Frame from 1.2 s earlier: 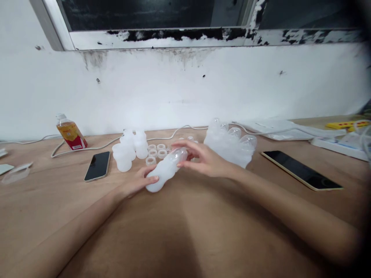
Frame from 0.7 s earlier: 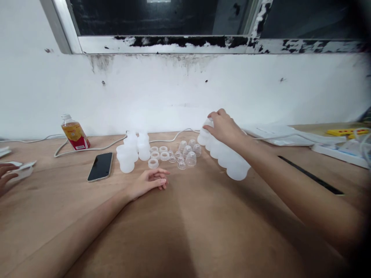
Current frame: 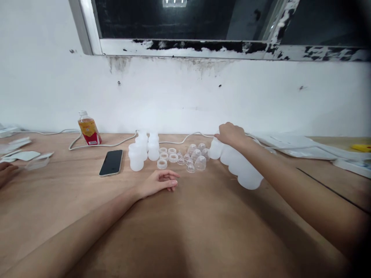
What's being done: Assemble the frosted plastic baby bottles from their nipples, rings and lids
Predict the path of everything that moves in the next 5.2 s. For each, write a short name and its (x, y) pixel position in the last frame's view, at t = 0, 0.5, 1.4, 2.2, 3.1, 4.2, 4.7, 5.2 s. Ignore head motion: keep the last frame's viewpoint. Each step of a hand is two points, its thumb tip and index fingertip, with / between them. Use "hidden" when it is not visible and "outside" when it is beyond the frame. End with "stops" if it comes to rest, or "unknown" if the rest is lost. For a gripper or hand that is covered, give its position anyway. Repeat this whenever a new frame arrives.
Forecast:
frosted plastic screw ring: (162, 164) (162, 164) (164, 164) (166, 169) (169, 171) (177, 171) (177, 175) (177, 179)
clear silicone nipple: (191, 168) (191, 168) (191, 167) (182, 175) (188, 164) (181, 169) (178, 173) (177, 177)
left hand: (177, 182)/(181, 179) (177, 195)/(178, 175) (168, 176)/(168, 164) (168, 176)/(169, 161) (169, 177)/(170, 166) (177, 179)/(179, 164) (173, 174)/(176, 170) (174, 179)/(173, 178)
right hand: (216, 134)/(220, 131) (183, 192)/(174, 179) (190, 173)/(189, 160) (182, 177)/(181, 173) (187, 169)/(186, 159) (181, 173)/(179, 164) (178, 176)/(174, 170) (181, 178)/(173, 175)

